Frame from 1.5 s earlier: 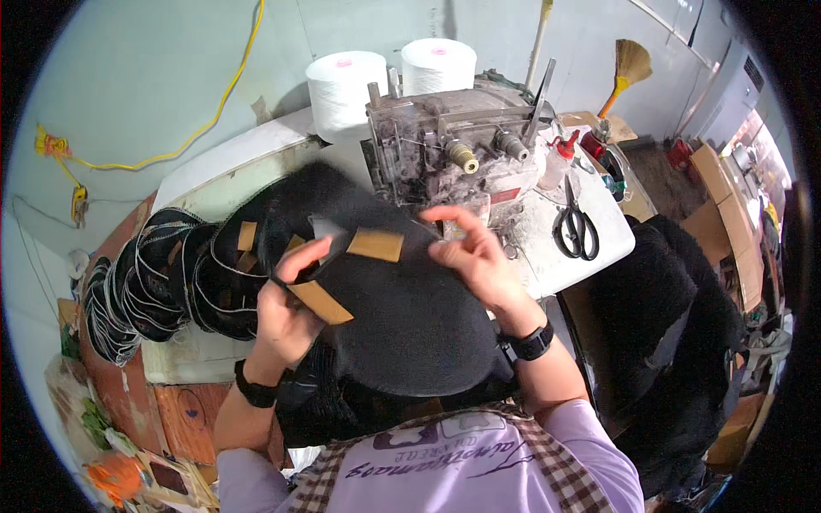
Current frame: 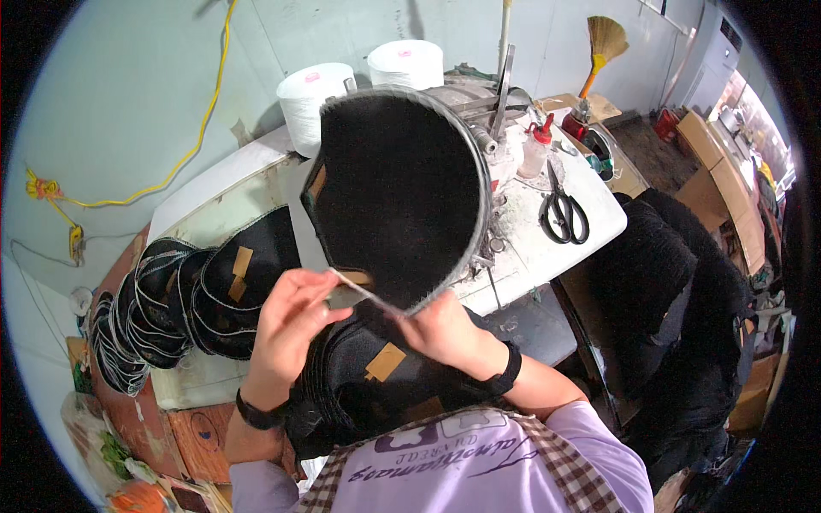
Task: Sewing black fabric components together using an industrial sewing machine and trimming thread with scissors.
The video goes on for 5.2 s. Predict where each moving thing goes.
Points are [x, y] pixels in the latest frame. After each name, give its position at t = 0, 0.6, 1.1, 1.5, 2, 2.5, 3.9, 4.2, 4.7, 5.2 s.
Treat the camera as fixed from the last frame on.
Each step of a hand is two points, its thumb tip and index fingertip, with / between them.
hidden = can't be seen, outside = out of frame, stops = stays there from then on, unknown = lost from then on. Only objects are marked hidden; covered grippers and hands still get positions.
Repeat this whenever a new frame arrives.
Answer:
black fabric cap panel: [395, 199] [315, 213] [301, 271] [264, 192] [241, 256] stops
black fabric cap panel: [391, 369] [391, 369] [391, 369] [389, 360] [391, 359] [375, 313] [302, 266] [326, 235] [386, 185] [320, 243]
left hand: [310, 297]/[322, 277] [269, 183]/[276, 186] [347, 314]/[337, 293] [284, 233]/[280, 238] [306, 322]/[296, 322] [305, 323]/[305, 298] [247, 298]/[261, 284] [336, 336]/[346, 313] [320, 291]/[328, 267] [261, 210]/[273, 208]
right hand: [395, 315]/[391, 303] [401, 289]/[379, 263] [400, 305]/[397, 275] [413, 333]/[405, 317] [424, 337]/[412, 317] [420, 254]/[428, 248] [378, 282]/[359, 263] [410, 293]/[383, 275] [393, 307]/[387, 296] [401, 298]/[383, 270]

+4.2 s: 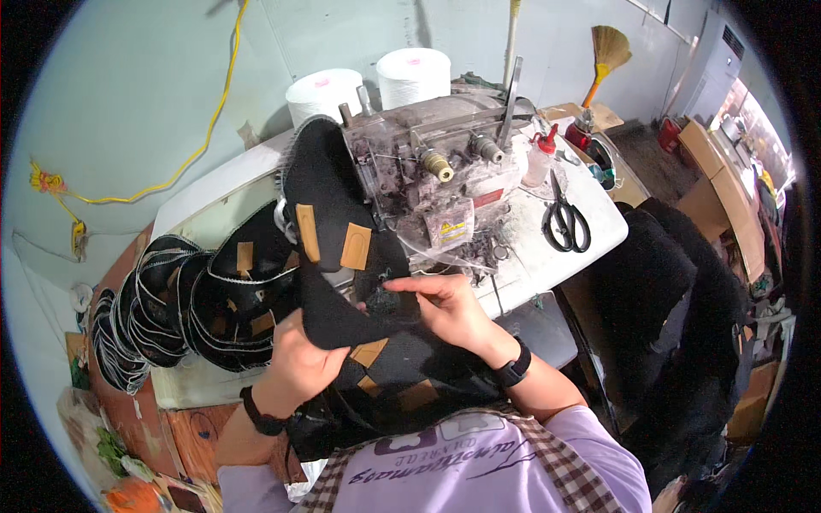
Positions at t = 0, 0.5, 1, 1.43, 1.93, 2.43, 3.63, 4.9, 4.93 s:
black fabric cap panel: [340, 237] [402, 191] [335, 245] [303, 243] [292, 194] [246, 258] stops
black fabric cap panel: [404, 372] [404, 372] [404, 372] [404, 372] [393, 362] [360, 288] [352, 217] [310, 254] [307, 269]
left hand: [344, 338]/[355, 315] [331, 293]/[339, 270] [274, 210]/[284, 209] [316, 299]/[313, 278] [314, 224]/[314, 223] [292, 283]/[305, 262] [332, 298]/[349, 278] [323, 311]/[309, 273] [333, 326]/[316, 283]
right hand: [418, 298]/[392, 279] [401, 311]/[395, 300] [409, 302]/[392, 274] [402, 275]/[387, 257] [399, 331]/[395, 307] [418, 265]/[408, 241] [409, 303]/[398, 286] [404, 275]/[390, 253] [404, 275]/[391, 253]

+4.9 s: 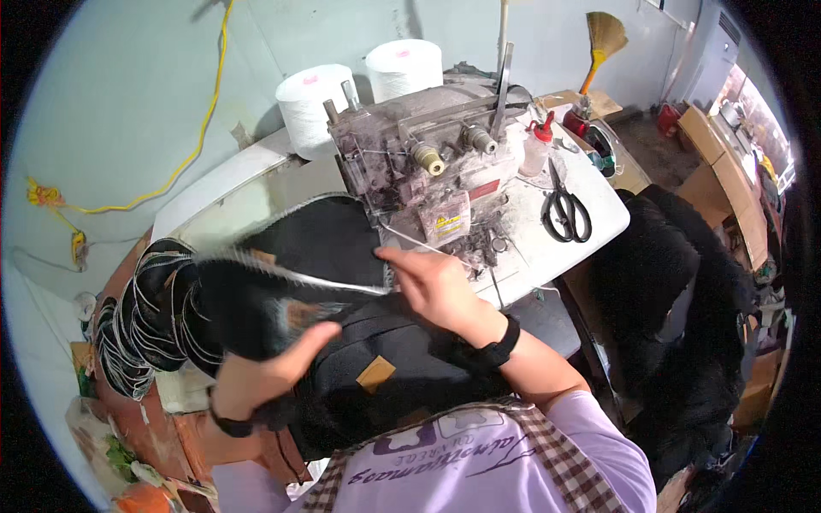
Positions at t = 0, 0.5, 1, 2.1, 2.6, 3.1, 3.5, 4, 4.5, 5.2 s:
black fabric cap panel: [295, 272] [280, 189] [240, 263] [240, 263] [240, 263] [240, 263] [240, 263] [240, 263] hidden hidden
black fabric cap panel: [394, 367] [402, 353] [366, 283] [342, 234] [405, 207] [326, 220] [290, 272] [274, 191] [221, 268] [221, 268]
black fabric cap panel: hidden hidden hidden [399, 359] [399, 359] [399, 359] [399, 359] [402, 351] [357, 273] [315, 284]
left hand: [327, 327]/[308, 284] [296, 229]/[293, 232] [328, 304]/[298, 262] [333, 305]/[347, 286] [321, 285]/[327, 266] [272, 186]/[282, 194] [335, 318]/[325, 290] [281, 227]/[280, 250] [292, 275]/[302, 244] [319, 368]/[306, 322]
right hand: [400, 271]/[386, 250] [428, 329]/[427, 315] [432, 251]/[419, 228] [413, 299]/[396, 282] [406, 297]/[396, 294] [410, 297]/[388, 268] [402, 270]/[392, 255] [416, 311]/[407, 294] [416, 267]/[400, 233] [397, 292]/[372, 276]

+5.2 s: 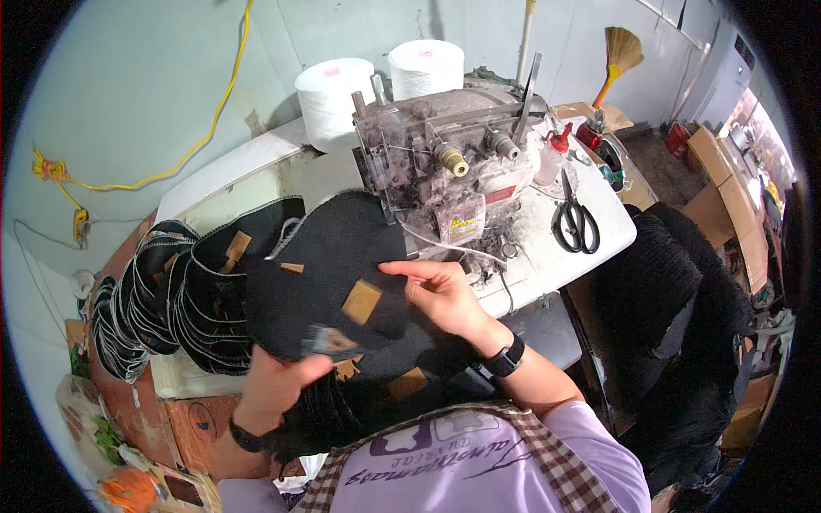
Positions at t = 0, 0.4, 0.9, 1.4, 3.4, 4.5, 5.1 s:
black fabric cap panel: [327, 276] [361, 220] [440, 213] [340, 206] [250, 245] stops
black fabric cap panel: [404, 372] [404, 372] [404, 372] [404, 372] [319, 273] [377, 245] [320, 237]
left hand: [324, 362]/[314, 314] [343, 294]/[363, 276] [321, 265]/[342, 257] [291, 178]/[297, 186] [272, 317]/[278, 291] [300, 224]/[324, 231] [327, 307]/[317, 265]
right hand: [406, 290]/[383, 272] [428, 295]/[408, 278] [415, 299]/[408, 282] [414, 282]/[398, 262] [400, 279]/[381, 259] [423, 293]/[409, 267] [410, 276]/[395, 249]

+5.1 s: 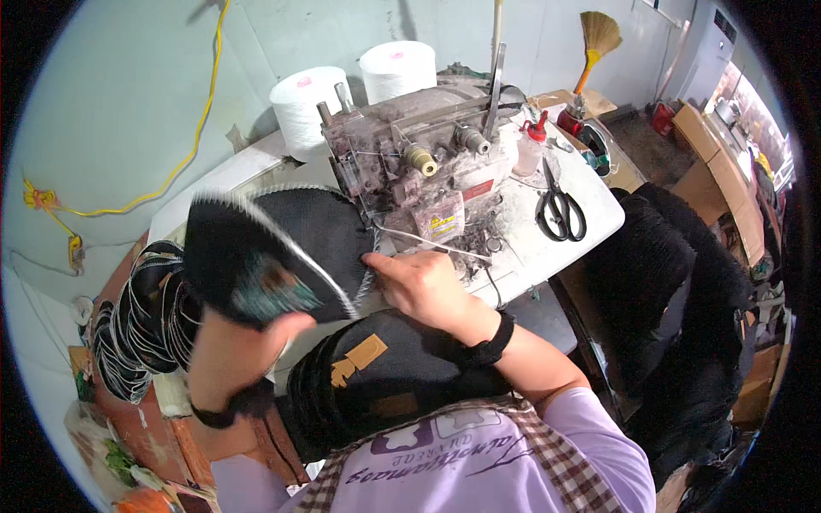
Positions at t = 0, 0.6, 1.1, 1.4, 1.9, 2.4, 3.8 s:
black fabric cap panel: [282, 254] [270, 211] [198, 293] stops
black fabric cap panel: [391, 363] [395, 356] [355, 258] [340, 265] [323, 258] [293, 292] [312, 221]
left hand: [308, 318]/[295, 278] [305, 238]/[296, 229] [264, 297]/[260, 294] [238, 230]/[287, 223] [227, 206]/[273, 206] [288, 365]/[280, 330] [256, 197]/[265, 196]
right hand: [392, 280]/[374, 254] [402, 318]/[400, 302] [442, 233]/[438, 229] [397, 266]/[384, 252] [393, 267]/[382, 251] [384, 288]/[363, 269] [400, 294]/[376, 270]

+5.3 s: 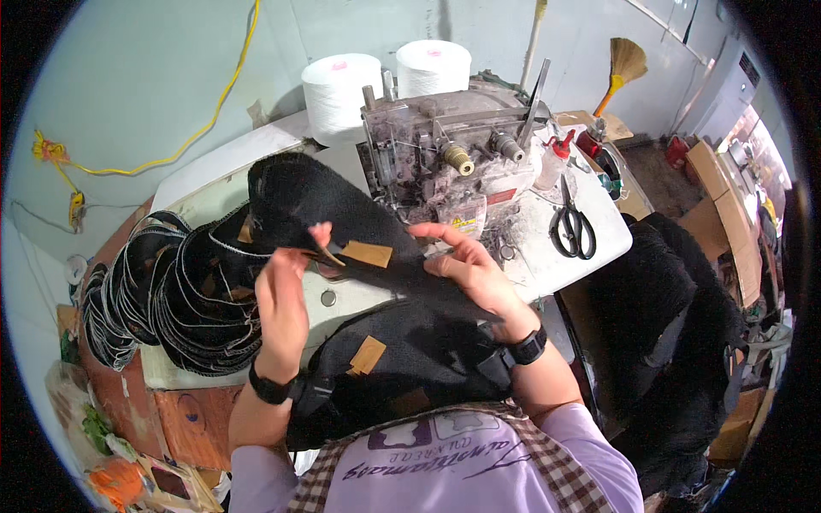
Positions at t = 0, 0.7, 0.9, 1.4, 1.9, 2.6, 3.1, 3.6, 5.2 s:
black fabric cap panel: [359, 237] [336, 232] [311, 207] [369, 237] [427, 188] [332, 179] [317, 245] [247, 244] [260, 237]
black fabric cap panel: [398, 359] [398, 359] [398, 359] [398, 359] [398, 359] [398, 359] [398, 359] [413, 348] [378, 214]
left hand: [289, 256]/[313, 233] [248, 169]/[292, 180] [212, 199]/[232, 201] [345, 315]/[360, 302] [340, 286]/[345, 260] [285, 174]/[284, 173] [363, 284]/[357, 270] [257, 260]/[242, 277] [340, 299]/[356, 282]
right hand: [428, 257]/[416, 235] [407, 264]/[397, 244] [383, 269]/[369, 251] [425, 294]/[398, 277] [403, 309]/[403, 301] [402, 284]/[383, 255] [404, 297]/[407, 277] [434, 290]/[435, 282] [402, 320]/[391, 294]

